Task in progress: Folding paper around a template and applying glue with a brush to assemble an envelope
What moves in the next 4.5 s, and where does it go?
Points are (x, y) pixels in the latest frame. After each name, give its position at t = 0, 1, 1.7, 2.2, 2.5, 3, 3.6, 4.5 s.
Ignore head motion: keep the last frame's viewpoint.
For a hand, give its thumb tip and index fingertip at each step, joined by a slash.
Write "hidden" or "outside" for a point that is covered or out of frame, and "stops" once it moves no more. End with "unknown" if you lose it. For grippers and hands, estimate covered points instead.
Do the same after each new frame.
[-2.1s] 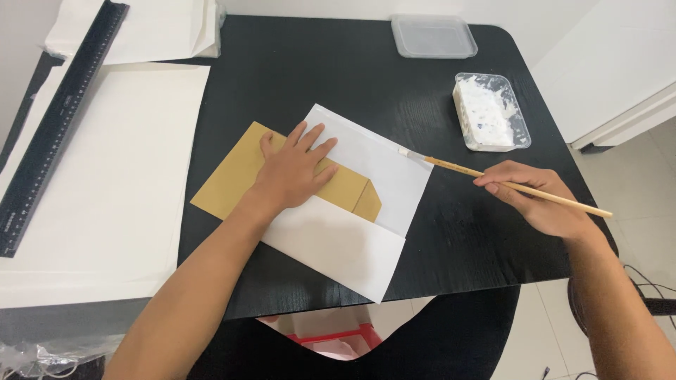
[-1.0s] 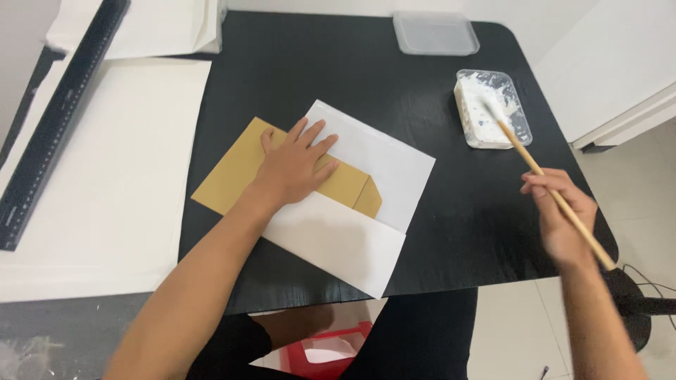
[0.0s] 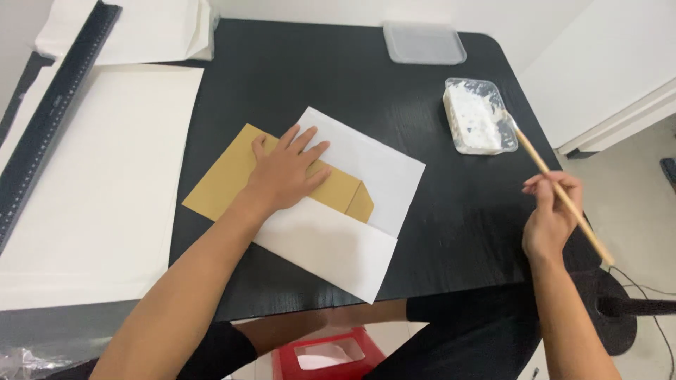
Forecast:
long wooden glue brush: (559, 189) (562, 96) (564, 97) (534, 146) (526, 152) (528, 161) (549, 175) (571, 112)
left hand: (327, 167)/(327, 145) (322, 165)/(314, 164) (320, 166)/(316, 163) (321, 164)/(324, 162) stops
right hand: (541, 179)/(547, 178) (531, 95)/(525, 115) (556, 91)/(540, 115) (517, 136)/(508, 143) (505, 142)/(499, 150) (503, 153)/(497, 161) (518, 166)/(515, 168) (543, 113)/(541, 118)

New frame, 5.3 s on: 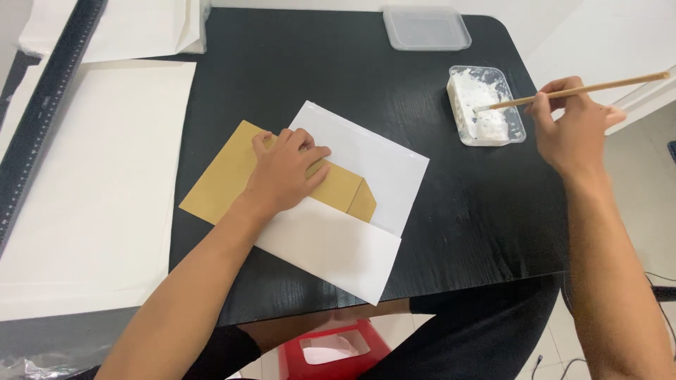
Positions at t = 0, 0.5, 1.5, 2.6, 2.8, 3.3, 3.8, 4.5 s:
long wooden glue brush: (571, 92) (573, 91) (422, 103) (411, 121) (416, 125) (426, 132) (434, 139) (455, 152)
right hand: (543, 97)/(543, 99) (540, 93)/(541, 95) (394, 94)/(401, 99) (386, 110)/(391, 116) (391, 116)/(395, 121) (397, 131)/(398, 127) (410, 139)/(408, 133) (430, 151)/(427, 144)

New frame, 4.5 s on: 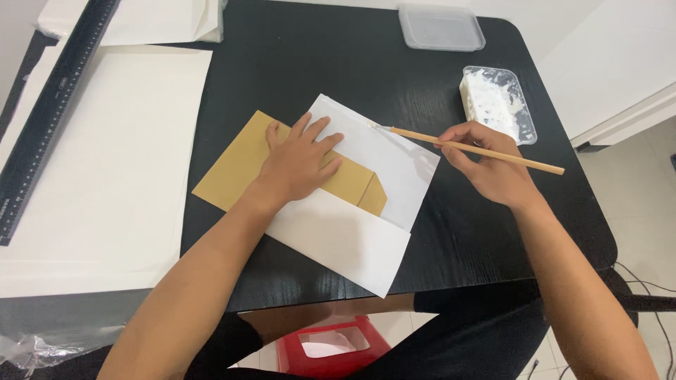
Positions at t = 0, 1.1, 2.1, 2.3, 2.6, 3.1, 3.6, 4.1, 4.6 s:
long wooden glue brush: (469, 149) (494, 167) (523, 186) (592, 153) (618, 109) (607, 102) (606, 98) (600, 93) (589, 97)
right hand: (444, 147)/(441, 140) (469, 166)/(466, 162) (499, 184)/(485, 172) (558, 147)/(554, 138) (609, 106)/(596, 106) (583, 105)/(571, 107) (587, 102)/(571, 106) (563, 104)/(546, 113) (580, 97)/(570, 98)

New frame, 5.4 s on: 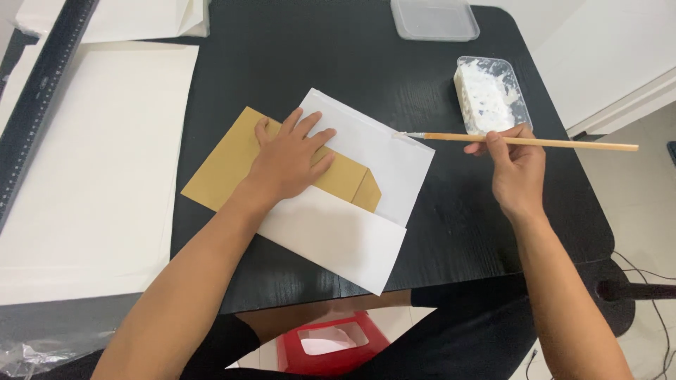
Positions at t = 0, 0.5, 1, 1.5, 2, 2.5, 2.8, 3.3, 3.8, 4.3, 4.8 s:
long wooden glue brush: (515, 141) (520, 148) (610, 102) (591, 85) (587, 75) (587, 77) (588, 66) (592, 63) (554, 101) (549, 117) (555, 117)
right hand: (491, 131)/(488, 137) (486, 141)/(488, 143) (604, 102)/(599, 100) (562, 90)/(561, 89) (549, 86)/(546, 89) (540, 91)/(538, 91) (540, 83)/(539, 88) (592, 59)/(587, 60) (535, 96)/(536, 103) (505, 115)/(509, 122) (512, 117)/(516, 125)

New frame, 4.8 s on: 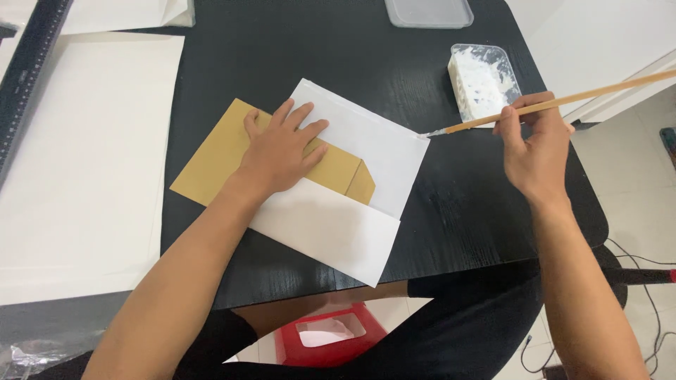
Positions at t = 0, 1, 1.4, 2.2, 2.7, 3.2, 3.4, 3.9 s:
long wooden glue brush: (550, 103) (556, 135) (553, 121) (508, 124) (560, 133) (556, 133) (574, 135) (581, 131)
right hand: (507, 105)/(510, 113) (516, 131)/(519, 133) (506, 117)/(510, 117) (470, 121)/(471, 123) (510, 131)/(508, 140) (509, 128)/(509, 137) (537, 128)/(537, 132) (566, 118)/(561, 129)

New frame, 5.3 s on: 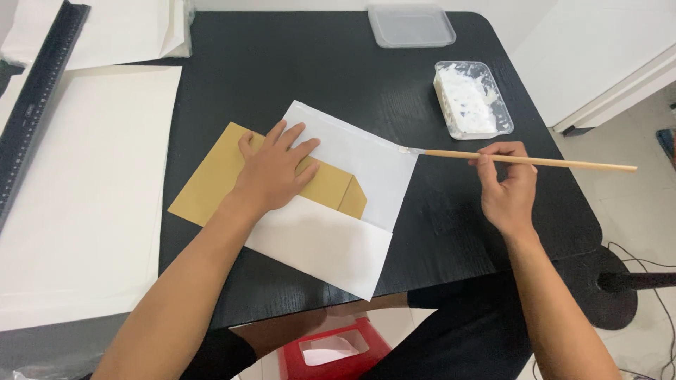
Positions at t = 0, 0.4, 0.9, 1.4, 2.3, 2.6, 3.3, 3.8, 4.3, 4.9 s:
long wooden glue brush: (519, 159) (511, 124) (496, 111) (497, 118) (514, 131) (506, 143) (532, 140) (510, 147) (548, 163) (529, 174)
right hand: (484, 153)/(485, 152) (470, 121)/(469, 123) (454, 121)/(452, 122) (457, 125)/(456, 125) (470, 132)/(470, 132) (468, 145)/(466, 144) (491, 137)/(489, 134) (469, 145)/(466, 145) (523, 156)/(519, 155) (520, 168)/(513, 165)

